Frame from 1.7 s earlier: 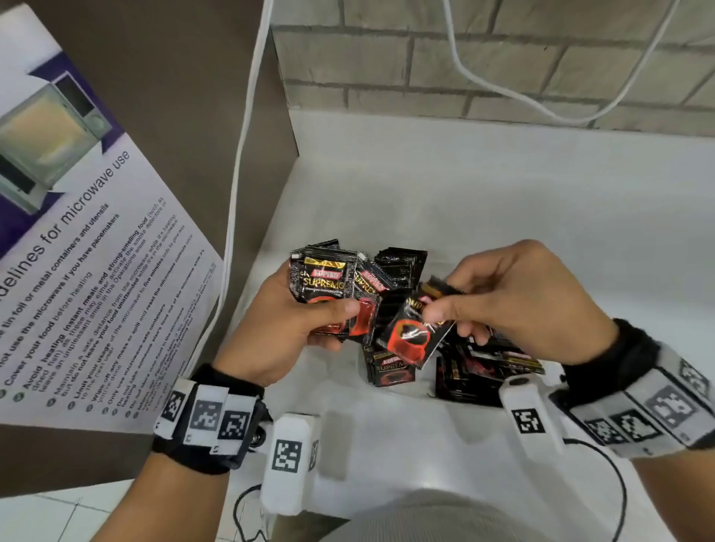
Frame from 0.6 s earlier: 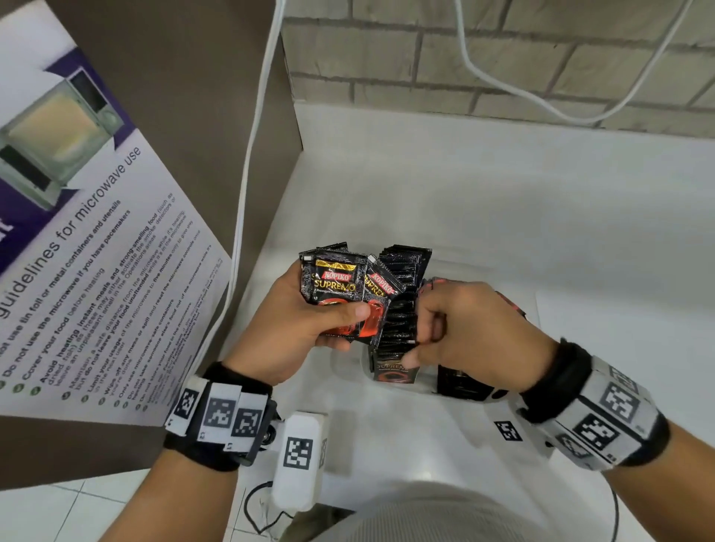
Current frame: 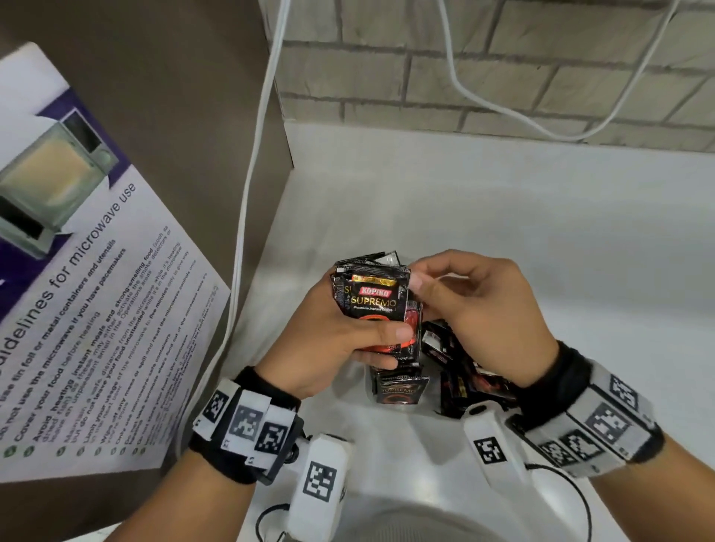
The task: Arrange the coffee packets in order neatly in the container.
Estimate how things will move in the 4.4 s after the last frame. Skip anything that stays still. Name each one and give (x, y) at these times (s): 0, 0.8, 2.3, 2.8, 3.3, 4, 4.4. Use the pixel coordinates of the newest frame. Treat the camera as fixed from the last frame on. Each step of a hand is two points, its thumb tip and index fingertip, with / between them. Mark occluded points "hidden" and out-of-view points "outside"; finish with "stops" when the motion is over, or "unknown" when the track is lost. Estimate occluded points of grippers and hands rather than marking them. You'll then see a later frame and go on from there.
bunch of black coffee packets: (374, 304) (377, 297) (348, 313) (372, 321) (366, 320) (365, 303) (355, 304)
black and red coffee packet: hidden (405, 310) (407, 399) (410, 404) (410, 404) (410, 404) hidden
black and red coffee packet: hidden hidden hidden (397, 324) (443, 291) (423, 317) (430, 392)
left hand: (409, 332)/(398, 281) (436, 346)/(395, 276) (368, 316)/(369, 293) (410, 353)/(396, 295) (382, 319)/(380, 292) (394, 318)/(380, 283) (372, 305)/(359, 278)
right hand: (413, 280)/(410, 276) (417, 299)/(420, 274) (417, 377)/(433, 377) (413, 330)/(424, 317) (453, 298)/(459, 278) (440, 318)/(439, 297) (436, 382)/(442, 371)

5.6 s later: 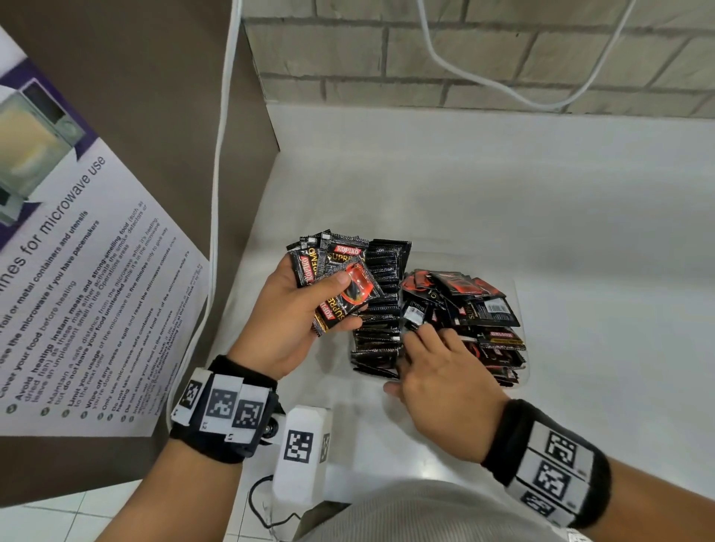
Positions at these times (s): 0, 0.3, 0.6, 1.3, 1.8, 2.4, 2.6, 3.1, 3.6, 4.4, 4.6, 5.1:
bunch of black coffee packets: (332, 277) (330, 279) (354, 276) (352, 284) (336, 276) (355, 297) (360, 297) (330, 282) (350, 293) (352, 277) (350, 274) (369, 336)
black and red coffee packet: (345, 295) (344, 296) (378, 309) (406, 285) (416, 293) (420, 330) (389, 361) (376, 364) hidden hidden hidden hidden
black and red coffee packet: hidden hidden hidden hidden hidden hidden hidden hidden (392, 304) (391, 305) (389, 305) (445, 314)
left hand: (347, 276)/(338, 252) (342, 286)/(334, 258) (372, 306)/(363, 263) (376, 291)/(371, 259) (363, 303)/(356, 270) (368, 331)/(367, 291) (378, 332)/(370, 291) (355, 308)/(345, 271) (385, 308)/(383, 277) (371, 297)/(367, 262) (370, 298)/(364, 263) (370, 361)/(379, 319)
right hand: (387, 379)/(420, 385) (395, 395)/(407, 376) (408, 290)/(413, 266) (416, 295)/(409, 257) (419, 270)/(419, 264) (434, 314)/(443, 309) (406, 357)/(414, 353) (381, 378)/(411, 362) (392, 297)/(394, 267) (438, 276)/(423, 262) (418, 292)/(420, 282) (471, 283)/(464, 280)

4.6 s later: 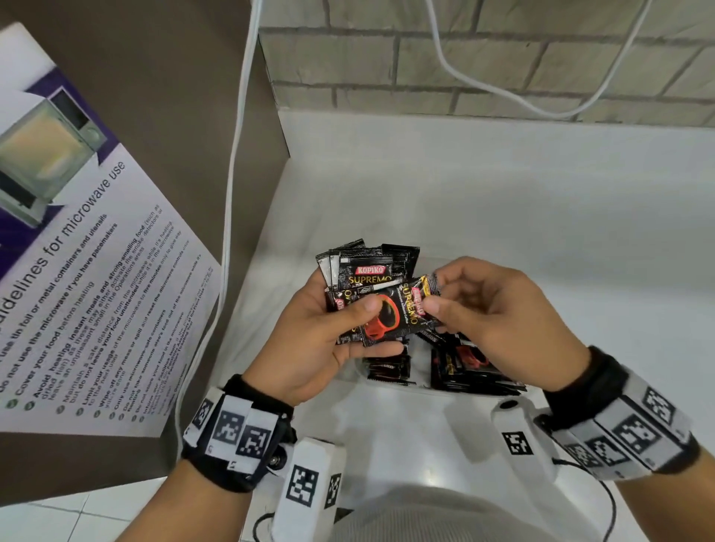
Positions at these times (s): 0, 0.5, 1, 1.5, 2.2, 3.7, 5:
bunch of black coffee packets: (360, 279) (377, 341) (368, 311) (336, 295) (353, 300) (359, 322) (352, 332)
black and red coffee packet: (398, 311) (454, 320) (395, 369) (383, 368) hidden hidden hidden
black and red coffee packet: hidden hidden hidden hidden (420, 273) (405, 370) (383, 370)
left hand: (379, 303)/(373, 269) (379, 366)/(388, 324) (376, 326)/(378, 289) (348, 309)/(351, 276) (355, 287)/(370, 276) (388, 362)/(370, 318) (380, 380)/(372, 333)
right hand: (427, 298)/(430, 288) (481, 290)/(474, 287) (412, 366)/(404, 361) (392, 378)/(414, 364) (437, 276)/(445, 252) (428, 370)/(433, 365) (391, 403)/(427, 377)

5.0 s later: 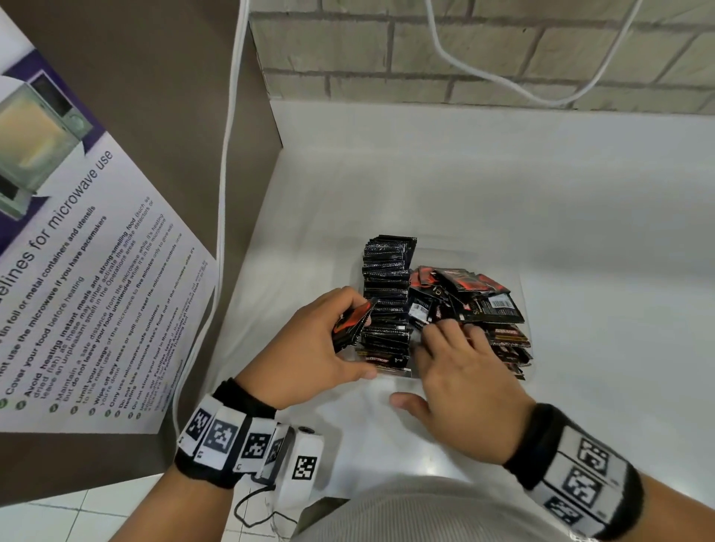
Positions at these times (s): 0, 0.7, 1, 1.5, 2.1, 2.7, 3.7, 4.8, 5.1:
bunch of black coffee packets: (351, 324) (321, 302) (331, 289) (323, 277) (353, 316) (343, 293) (323, 273) (344, 296) (330, 296)
black and red coffee packet: hidden (332, 311) (385, 308) (391, 305) (421, 312) (380, 356) hidden hidden hidden
black and red coffee packet: hidden hidden hidden hidden hidden hidden (416, 296) (400, 351) (387, 355)
left hand: (379, 372)/(371, 324) (328, 337)/(351, 289) (373, 322)/(375, 284) (364, 305)/(362, 283) (389, 370)/(369, 310) (383, 333)/(361, 292) (378, 286)/(364, 284) (376, 344)/(357, 303) (378, 340)/(346, 303)
right hand: (391, 394)/(426, 367) (423, 342)/(408, 304) (382, 296)/(384, 270) (414, 280)/(391, 272) (442, 280)/(439, 282) (389, 368)/(408, 359) (420, 305)/(424, 301) (412, 353)/(410, 335) (406, 352)/(394, 343)

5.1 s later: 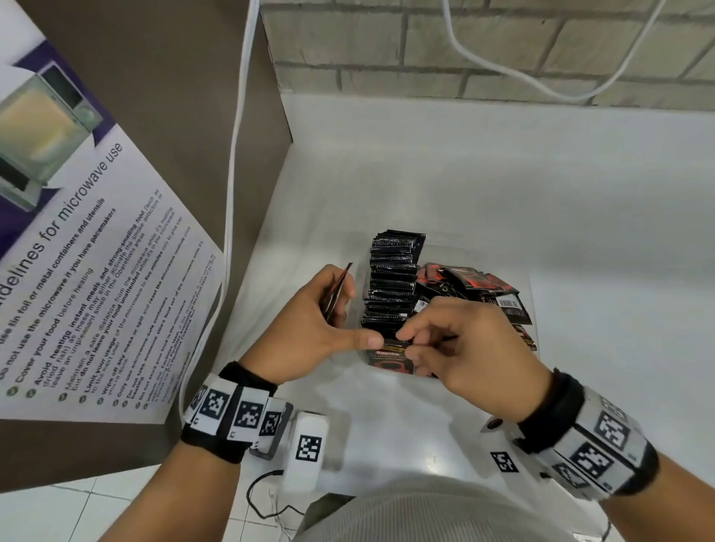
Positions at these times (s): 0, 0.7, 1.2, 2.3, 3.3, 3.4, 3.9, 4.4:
bunch of black coffee packets: (336, 293) (338, 285) (343, 280) (357, 311) hidden hidden hidden hidden
black and red coffee packet: hidden (393, 295) (394, 289) (409, 345) hidden hidden hidden hidden
black and red coffee packet: hidden hidden hidden hidden (396, 313) (398, 310) (409, 311) (423, 342)
left hand: (384, 339)/(352, 300) (376, 313)/(396, 289) (385, 297)/(404, 270) (384, 344)/(372, 314) (367, 321)/(407, 295) (378, 322)/(406, 286) (397, 326)/(393, 310) (385, 351)/(375, 334)
right hand: (412, 352)/(400, 342) (406, 301)/(408, 272) (426, 325)/(393, 309) (421, 334)/(430, 329) (399, 326)/(399, 294) (402, 321)/(404, 303) (422, 296)/(428, 288) (437, 331)/(443, 321)

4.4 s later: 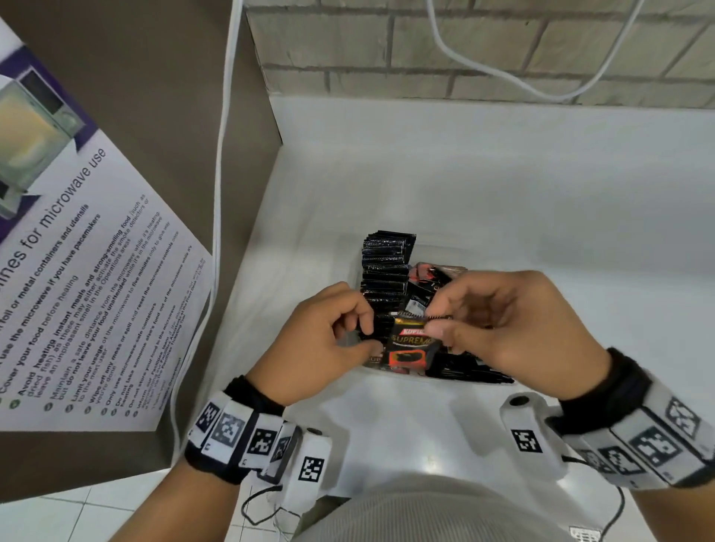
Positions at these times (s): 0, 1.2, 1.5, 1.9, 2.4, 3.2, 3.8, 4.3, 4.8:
loose bundle of black and red coffee packets: hidden (468, 286) (468, 286) (468, 286) (457, 280) (480, 237) (425, 253) (426, 248) (413, 232)
left hand: (377, 351)/(367, 335) (396, 371)/(375, 265) (389, 363)/(385, 267) (420, 396)/(405, 252) (419, 386)/(401, 250) (453, 363)/(407, 222) (443, 293)/(402, 204) (430, 275)/(406, 209) (422, 237)/(414, 211)
right hand: (427, 330)/(433, 320) (379, 383)/(414, 348) (389, 394)/(415, 350) (464, 323)/(448, 251) (462, 299)/(423, 264) (477, 245)/(458, 204) (414, 247)/(416, 194) (422, 255)/(426, 223) (402, 262)/(415, 245)

